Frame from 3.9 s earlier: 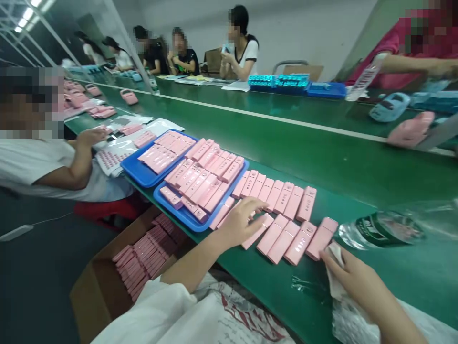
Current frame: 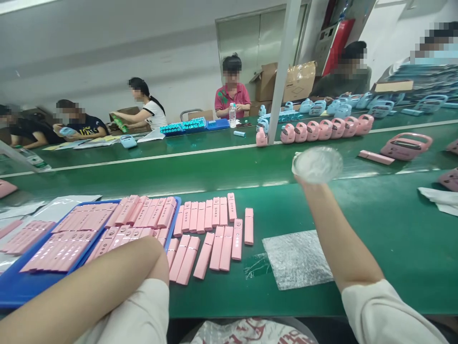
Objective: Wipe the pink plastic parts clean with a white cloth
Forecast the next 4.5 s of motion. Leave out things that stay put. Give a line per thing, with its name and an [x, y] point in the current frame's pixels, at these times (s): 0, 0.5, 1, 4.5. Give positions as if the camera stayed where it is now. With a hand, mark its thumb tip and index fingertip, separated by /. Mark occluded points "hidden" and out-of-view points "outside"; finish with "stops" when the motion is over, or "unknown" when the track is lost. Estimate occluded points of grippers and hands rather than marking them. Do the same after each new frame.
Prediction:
white cloth: hidden [295, 158] [267, 163] [271, 148]
clear bottle with green label: hidden [275, 186] [261, 183] [255, 182]

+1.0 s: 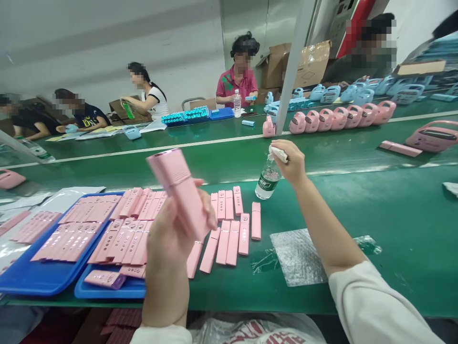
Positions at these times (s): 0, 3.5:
white cloth: [279, 154] [285, 137]
left hand: [167, 201]/[198, 190] [220, 207]/[215, 200]
right hand: [271, 154]/[269, 147] [256, 154]/[255, 150]

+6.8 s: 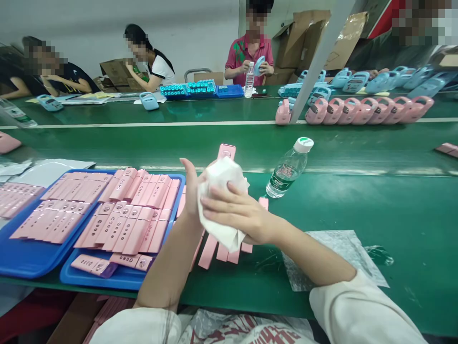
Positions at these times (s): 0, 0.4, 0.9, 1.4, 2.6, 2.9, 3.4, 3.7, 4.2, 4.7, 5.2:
white cloth: [223, 199] [256, 164] [263, 166] [274, 156] [284, 157] [262, 164] [273, 159] [272, 164] [267, 156] [248, 166] [267, 157]
pink rectangular plastic part: hidden [211, 171] [228, 178] [236, 178] [246, 179] [242, 175] [246, 181] [247, 185] [240, 181] [239, 179] [230, 178]
right hand: [232, 216]/[211, 198] [270, 150]/[261, 153] [266, 173]/[248, 168] [282, 157]/[262, 148] [297, 144]/[279, 139] [263, 171]/[260, 142] [274, 152]/[266, 152] [281, 152]/[260, 149] [287, 148]/[254, 156] [235, 202]/[232, 159] [277, 157]/[257, 158]

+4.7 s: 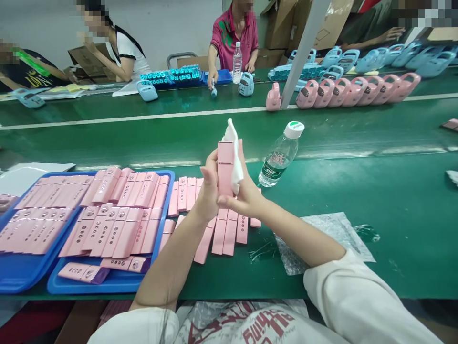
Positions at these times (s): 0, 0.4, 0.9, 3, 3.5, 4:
white cloth: [235, 158] [255, 146] [219, 161] hidden hidden [375, 107]
clear bottle with green label: [279, 158] [279, 158] [279, 158] [341, 121] [330, 132] [317, 146]
pink rectangular plastic part: [225, 172] [216, 172] [205, 175] [115, 155] [164, 160] [173, 169]
left hand: [200, 164]/[229, 150] [214, 157]/[222, 162] [206, 160]/[220, 166] [106, 157]/[118, 145] [167, 169]/[171, 152] [172, 171]/[189, 170]
right hand: [221, 198]/[218, 151] [265, 145]/[245, 148] [221, 191]/[203, 176] [357, 121]/[335, 121] unknown

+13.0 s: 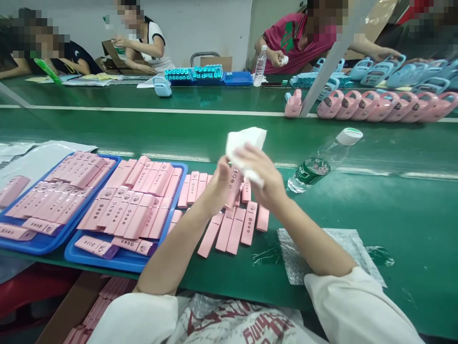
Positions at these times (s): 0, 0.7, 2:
white cloth: [245, 150] [289, 213] [275, 206]
pink rectangular plastic part: [234, 184] [265, 180] [249, 204]
left hand: [219, 151]/[246, 156] [265, 190]/[265, 173] [252, 178]/[270, 184]
right hand: [246, 183]/[232, 167] [258, 204]/[245, 197] [261, 188]/[253, 190]

